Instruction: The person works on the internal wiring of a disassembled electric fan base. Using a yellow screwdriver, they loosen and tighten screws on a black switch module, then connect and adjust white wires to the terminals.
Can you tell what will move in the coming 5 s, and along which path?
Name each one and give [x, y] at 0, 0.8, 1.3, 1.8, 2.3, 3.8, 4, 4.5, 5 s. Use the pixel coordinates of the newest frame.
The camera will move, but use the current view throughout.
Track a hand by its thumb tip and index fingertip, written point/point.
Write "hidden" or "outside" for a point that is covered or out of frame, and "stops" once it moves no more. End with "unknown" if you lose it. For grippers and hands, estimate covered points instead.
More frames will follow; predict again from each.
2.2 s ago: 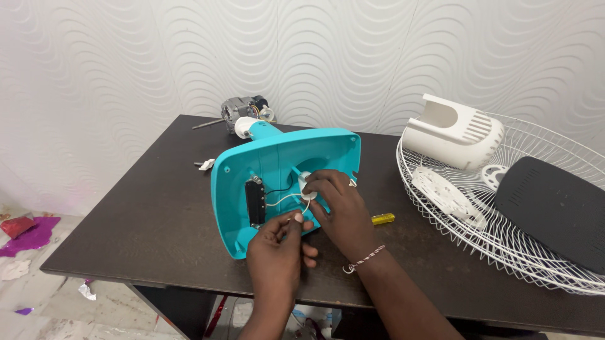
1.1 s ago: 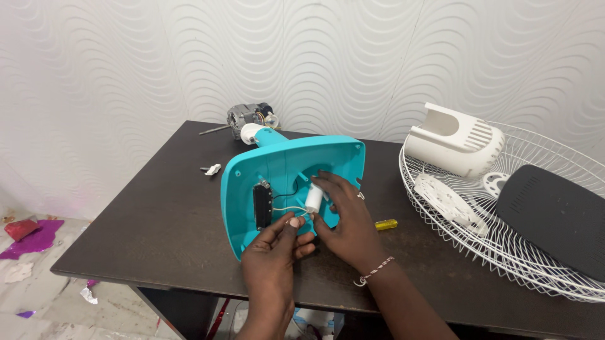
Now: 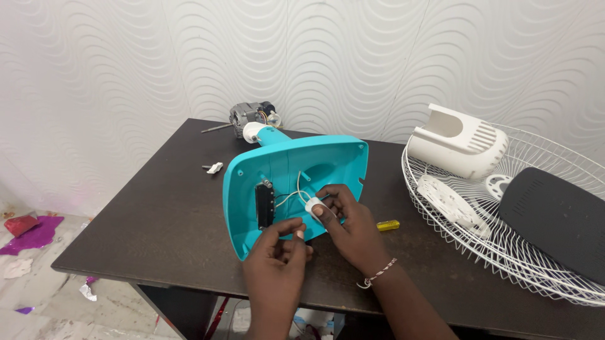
white cylindrical capacitor with wire leads: [317, 206] [332, 213] [325, 206] [320, 197] [317, 196] [311, 219] [311, 221] hidden hidden
left hand: [304, 233]/[301, 219] [307, 239]/[301, 206] [307, 236]/[301, 229] [317, 248]/[299, 209] [309, 246]/[294, 209] [305, 257]/[287, 212] [303, 258]/[288, 213] [285, 241]/[276, 215] [284, 232]/[279, 224]
right hand: [315, 208]/[320, 197] [336, 182]/[323, 210] [351, 176]/[317, 204] [334, 185]/[314, 189] [323, 192]/[322, 181] [302, 230]/[301, 212] [300, 236]/[296, 216] [298, 226]/[300, 219] [303, 225]/[302, 221]

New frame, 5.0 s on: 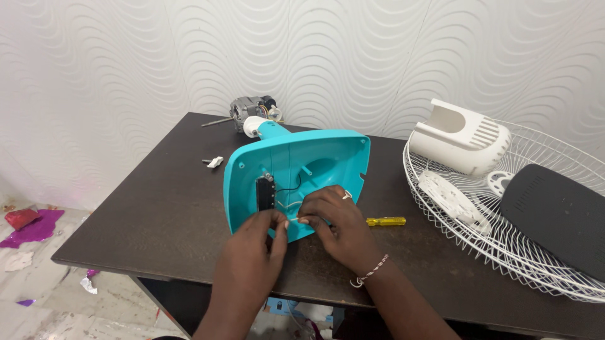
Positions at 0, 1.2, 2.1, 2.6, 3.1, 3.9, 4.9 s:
white cylindrical capacitor with wire leads: hidden hidden hidden hidden [309, 223] [309, 236] hidden
left hand: [286, 227]/[280, 219] [292, 228]/[284, 222] [279, 226]/[238, 202] [292, 236]/[289, 216] [301, 245]/[285, 210] [311, 246]/[290, 201] [303, 244]/[299, 228]
right hand: [305, 220]/[304, 215] [304, 222]/[302, 216] [293, 220]/[297, 213] [295, 217]/[300, 208] [294, 217]/[299, 209] [297, 212]/[301, 204] [289, 213]/[296, 210]

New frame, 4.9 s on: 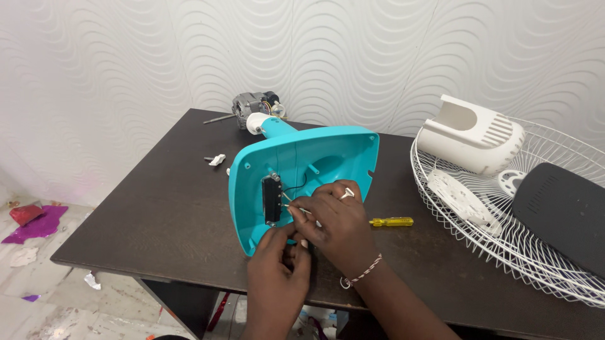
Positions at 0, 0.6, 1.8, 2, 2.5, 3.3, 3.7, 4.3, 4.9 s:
white cylindrical capacitor with wire leads: hidden [321, 228] [314, 251] [312, 252] [316, 250] [318, 250] [332, 237] [323, 225] [318, 224]
left hand: [304, 244]/[300, 228] [290, 233]/[286, 217] [292, 209]/[285, 228] [294, 206]/[282, 231] [303, 224]/[297, 215] [289, 200]/[286, 234] [326, 229]/[317, 214] [309, 222]/[327, 229] [315, 243]/[316, 227]
right hand: [289, 212]/[297, 209] [292, 218]/[298, 211] [302, 220]/[309, 217] [302, 221]/[309, 216] [305, 222]/[313, 215] [308, 219]/[316, 214] [329, 201]/[331, 198] [295, 215]/[303, 208] [292, 216]/[301, 211]

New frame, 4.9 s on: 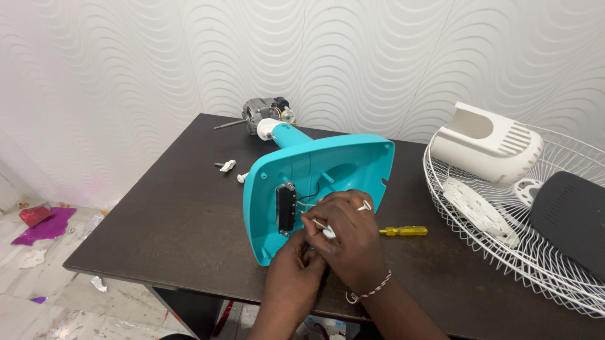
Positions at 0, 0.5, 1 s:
left hand: [324, 251]/[325, 235] [321, 248]/[317, 231] [316, 253]/[308, 230]

